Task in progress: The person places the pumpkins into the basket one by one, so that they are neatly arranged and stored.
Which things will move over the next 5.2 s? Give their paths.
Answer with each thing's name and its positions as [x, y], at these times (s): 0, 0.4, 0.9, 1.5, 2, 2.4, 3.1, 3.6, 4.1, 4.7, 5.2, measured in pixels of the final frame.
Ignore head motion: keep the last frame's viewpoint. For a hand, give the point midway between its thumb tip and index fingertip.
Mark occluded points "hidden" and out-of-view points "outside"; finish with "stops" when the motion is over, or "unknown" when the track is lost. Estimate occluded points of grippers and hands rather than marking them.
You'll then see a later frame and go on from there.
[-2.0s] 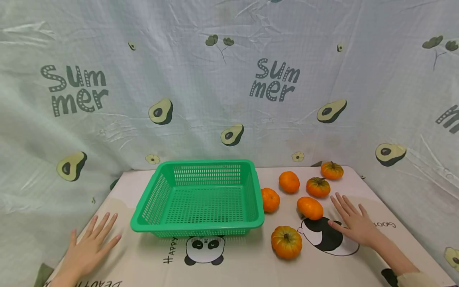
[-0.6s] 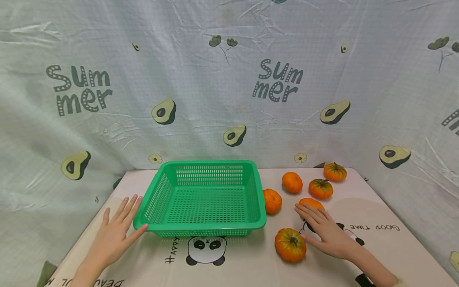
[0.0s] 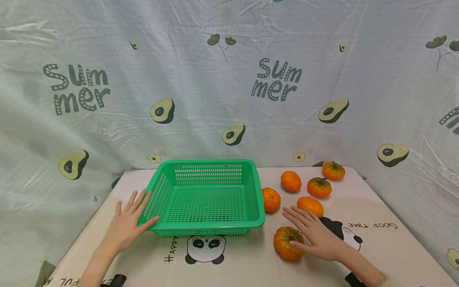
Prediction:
small orange pumpkin: [289, 243] [289, 243] [288, 243] [287, 241] [287, 220] [285, 197] [259, 181] [245, 176] [239, 175] [237, 178] [233, 190]
right hand: [282, 226] [277, 236] [277, 241] [275, 236] [277, 216] [275, 194] [251, 177] [237, 173] [230, 172] [228, 177] [227, 179]

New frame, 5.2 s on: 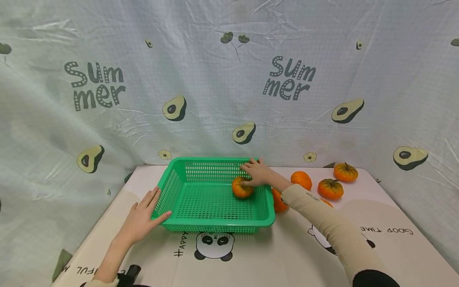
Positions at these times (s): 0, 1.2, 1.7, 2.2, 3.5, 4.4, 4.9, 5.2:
small orange pumpkin: [280, 201] [280, 201] [280, 201] [280, 201] [280, 200] [296, 207] stops
right hand: [237, 177] [245, 176] [263, 183] [271, 189] [271, 201] [287, 205] stops

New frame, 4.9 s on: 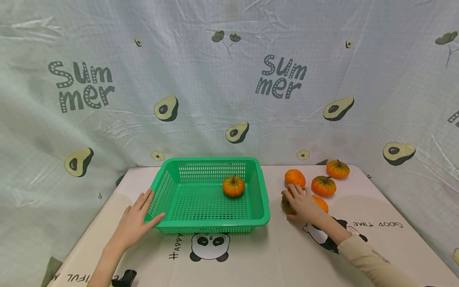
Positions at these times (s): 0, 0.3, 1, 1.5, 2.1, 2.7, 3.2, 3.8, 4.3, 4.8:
small orange pumpkin: [290, 205] [291, 204] [292, 204] [291, 198] [285, 190] [275, 191] [258, 195] [246, 200] [242, 202] [240, 202]
right hand: [281, 205] [282, 206] [283, 205] [281, 197] [277, 189] [266, 190] [248, 194] [236, 201] stops

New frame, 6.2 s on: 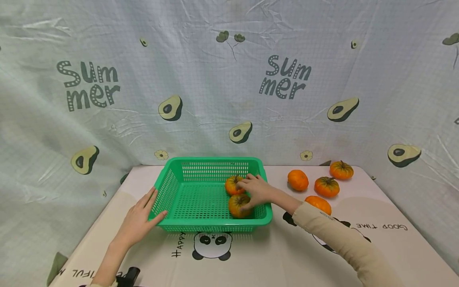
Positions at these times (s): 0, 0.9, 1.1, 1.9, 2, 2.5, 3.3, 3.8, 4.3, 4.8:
right hand: [235, 200] [255, 198] [262, 198] [289, 204] [291, 204] [299, 208] [304, 211] [310, 211] [308, 208] [305, 206]

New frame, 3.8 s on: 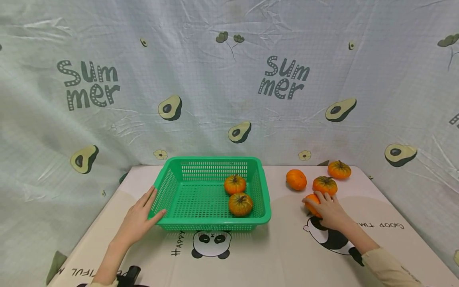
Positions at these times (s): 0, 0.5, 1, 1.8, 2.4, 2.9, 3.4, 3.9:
small orange pumpkin: [315, 204] [315, 205] [313, 208] [311, 208] [303, 201] [292, 196] [280, 186] [262, 177]
right hand: [308, 210] [307, 207] [303, 205] [302, 206] [294, 200] [284, 194] [272, 185] [253, 175]

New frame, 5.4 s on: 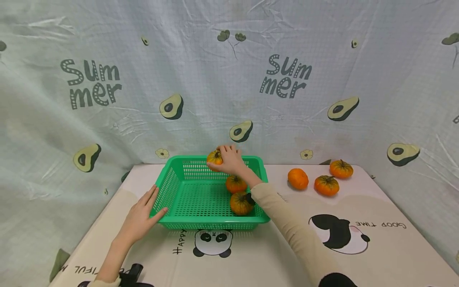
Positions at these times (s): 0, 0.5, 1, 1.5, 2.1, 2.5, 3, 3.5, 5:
small orange pumpkin: [217, 161] [214, 169] [217, 180] [220, 182] stops
right hand: [210, 157] [207, 168] [207, 179] [211, 179] [210, 176] [216, 166] [243, 164] [273, 172] [284, 181]

